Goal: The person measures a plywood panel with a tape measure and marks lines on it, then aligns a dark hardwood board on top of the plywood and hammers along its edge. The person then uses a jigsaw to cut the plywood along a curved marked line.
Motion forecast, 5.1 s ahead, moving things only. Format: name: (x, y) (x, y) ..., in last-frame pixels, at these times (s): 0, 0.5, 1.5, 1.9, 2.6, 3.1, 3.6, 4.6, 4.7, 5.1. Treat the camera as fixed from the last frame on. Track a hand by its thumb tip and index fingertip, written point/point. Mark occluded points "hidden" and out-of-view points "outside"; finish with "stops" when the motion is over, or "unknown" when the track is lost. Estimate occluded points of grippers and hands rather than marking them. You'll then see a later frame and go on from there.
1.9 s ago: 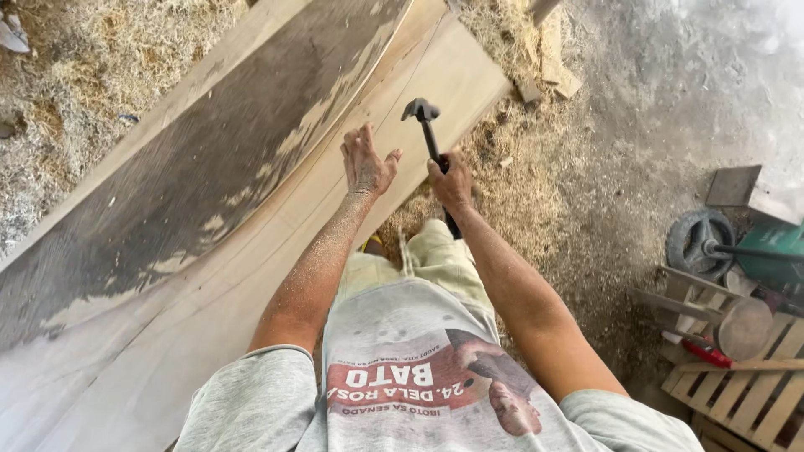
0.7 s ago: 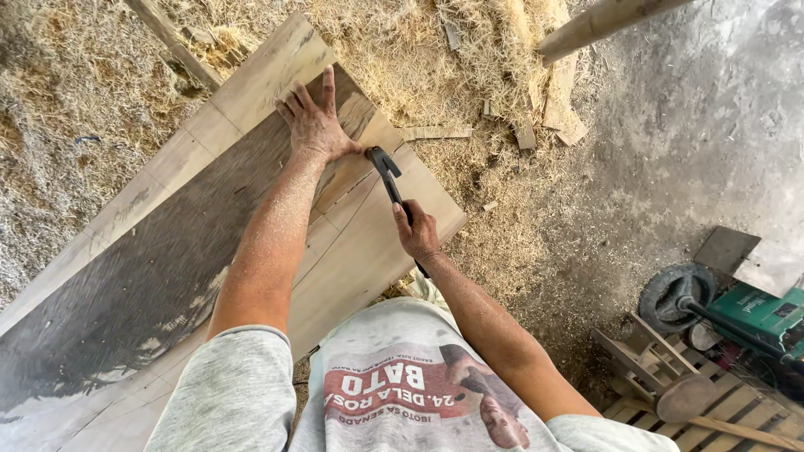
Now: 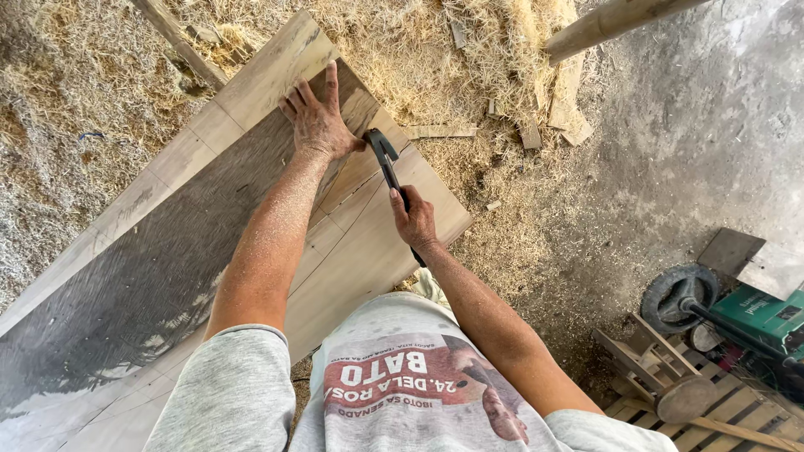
black claw hammer: (394, 188) (395, 187) (406, 179) (409, 166) (410, 149) (409, 148) (412, 145) stops
dark curved hardwood board: (144, 270) (150, 266) (152, 266) (145, 268) (147, 265) (146, 267) (150, 257) stops
right hand: (393, 190)/(396, 198) (393, 190)/(397, 196) (405, 181)/(402, 193) (409, 168)/(404, 183) (411, 140)/(401, 159) (411, 137)/(403, 159) stops

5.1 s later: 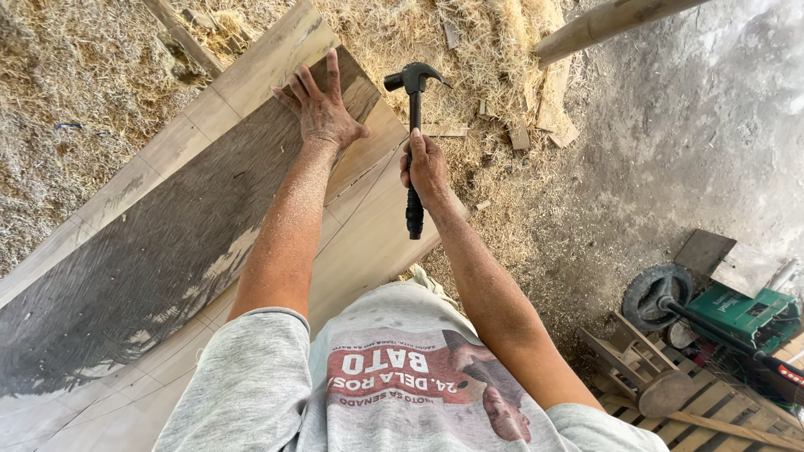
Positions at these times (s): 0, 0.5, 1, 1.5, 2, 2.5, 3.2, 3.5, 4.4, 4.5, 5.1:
black claw hammer: (416, 141) (413, 138) (328, 176) (160, 364) outside outside outside outside stops
dark curved hardwood board: (141, 251) (144, 253) (101, 274) (101, 274) (101, 274) (101, 274) (101, 274) (101, 274) (101, 274) (111, 275) (13, 342)
left hand: (362, 135)/(331, 52) (371, 132)/(330, 52) (262, 156)/(198, 131) (132, 355)/(80, 375) outside outside outside outside outside outside outside
right hand: (417, 131)/(407, 151) (411, 132)/(405, 152) (325, 172)/(331, 188) (154, 365)/(177, 357) outside outside outside outside/(5, 450) outside outside outside

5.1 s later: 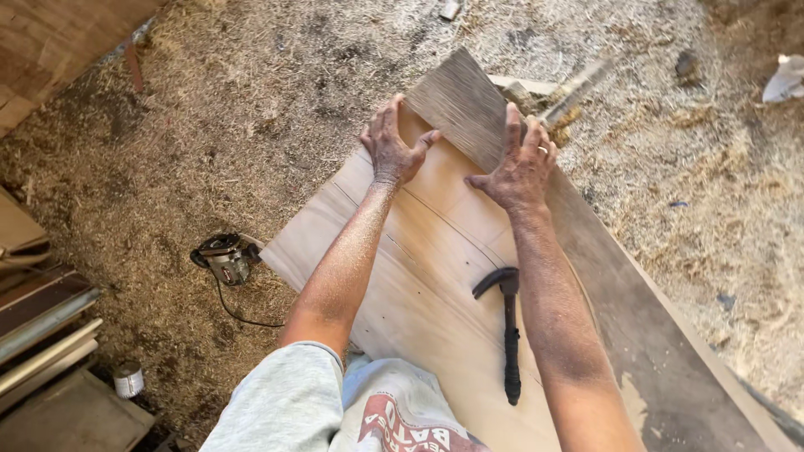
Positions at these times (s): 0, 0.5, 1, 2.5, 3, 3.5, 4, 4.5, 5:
black claw hammer: (510, 326) (510, 326) (510, 326) (510, 326) (510, 326) (510, 326) (510, 326) (513, 337) (525, 273)
dark curved hardwood board: (660, 370) (667, 363) (678, 374) (680, 387) (683, 392) (687, 400) (699, 426) (700, 439) (715, 445)
left hand: (441, 132)/(398, 93) (454, 137)/(405, 97) (456, 139)/(407, 98) (454, 135)/(405, 97) (455, 133)/(407, 97) (455, 133)/(408, 97) (454, 130)/(406, 94) (410, 68)/(402, 103) (464, 47)/(451, 49)
right hand: (466, 186)/(513, 106) (487, 189)/(534, 110) (500, 183)/(538, 117) (500, 187)/(538, 119) (500, 189)/(536, 120) (501, 190)/(534, 121) (488, 262)/(533, 255) (489, 315)/(524, 314) (518, 246)/(523, 249)

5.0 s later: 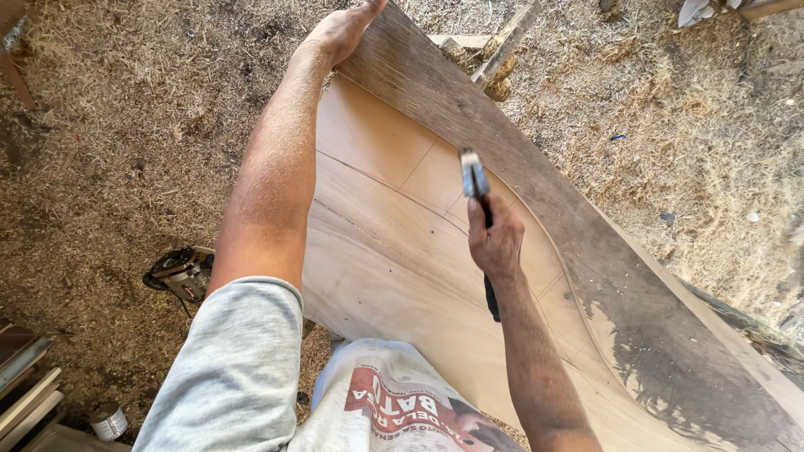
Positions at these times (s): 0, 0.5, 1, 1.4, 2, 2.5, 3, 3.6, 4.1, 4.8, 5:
black claw hammer: (484, 226) (470, 189) (467, 189) (466, 187) (464, 188) (480, 185) (490, 179) (484, 175) (598, 252) (484, 164) (502, 175)
dark curved hardwood board: (672, 345) (654, 332) (657, 338) (637, 312) (638, 318) (657, 331) (665, 341) (661, 333) (699, 367) (673, 347) (678, 350)
left hand: (382, 0)/(371, 7) (397, 9)/(393, 3) (402, 6)/(381, 2) outside/(381, 39) (406, 2)/(376, 33) (401, 6)/(366, 31) (399, 9)/(365, 34) (400, 9)/(362, 26) (400, 8)/(371, 42) (397, 4)/(386, 5) outside/(364, 18)
right hand: (473, 201)/(479, 203) (463, 159)/(462, 162) (461, 160)/(460, 164) (461, 157)/(461, 165) (458, 157)/(457, 166) (481, 184)/(487, 153) (486, 167)/(486, 150) (479, 159)/(481, 148) (572, 257)/(567, 225) (472, 158)/(477, 157) (492, 160)/(493, 158)

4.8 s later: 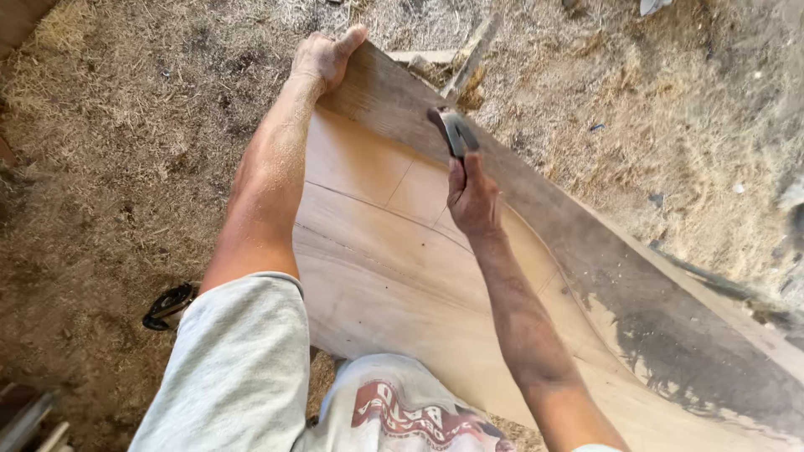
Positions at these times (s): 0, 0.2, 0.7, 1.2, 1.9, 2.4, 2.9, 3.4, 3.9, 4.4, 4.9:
black claw hammer: (465, 173) (483, 184) (534, 299) outside outside outside outside outside outside outside outside
left hand: (362, 28)/(353, 28) (365, 18)/(333, 43) (374, 8)/outside (549, 351)/(559, 338) (625, 449)/(650, 439) (688, 431)/(710, 420) (724, 427)/(744, 421) (725, 414)/(738, 403) (717, 410)/(729, 399) (720, 413)/(734, 402) (709, 395)/(738, 359)
right hand: (453, 167)/(458, 166) (471, 169)/(473, 166) (519, 284)/(524, 271) (600, 450)/(591, 437) outside outside outside/(721, 444) (734, 444)/(725, 439) (737, 449)/(728, 445) outside (778, 450)/(775, 443)

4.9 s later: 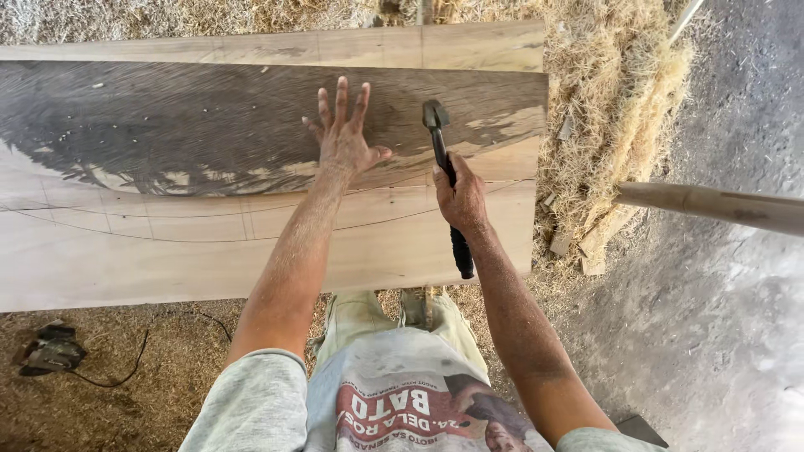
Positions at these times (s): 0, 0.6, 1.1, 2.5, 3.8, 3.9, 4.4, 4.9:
black claw hammer: (447, 178) (468, 161) (442, 155) (367, 238) (355, 246) stops
left hand: (393, 156)/(362, 86) (400, 161)/(381, 84) (400, 157)/(383, 79) (300, 243)/(297, 245) (201, 330)/(207, 341) (214, 328)/(216, 340) (241, 305)/(249, 307) (300, 281)/(308, 285)
right hand: (435, 164)/(440, 158) (454, 160)/(448, 163) (432, 152)/(436, 158) (361, 243)/(371, 228) (212, 320)/(237, 323) (222, 323)/(240, 323) (247, 315)/(254, 306) (305, 291)/(308, 283)

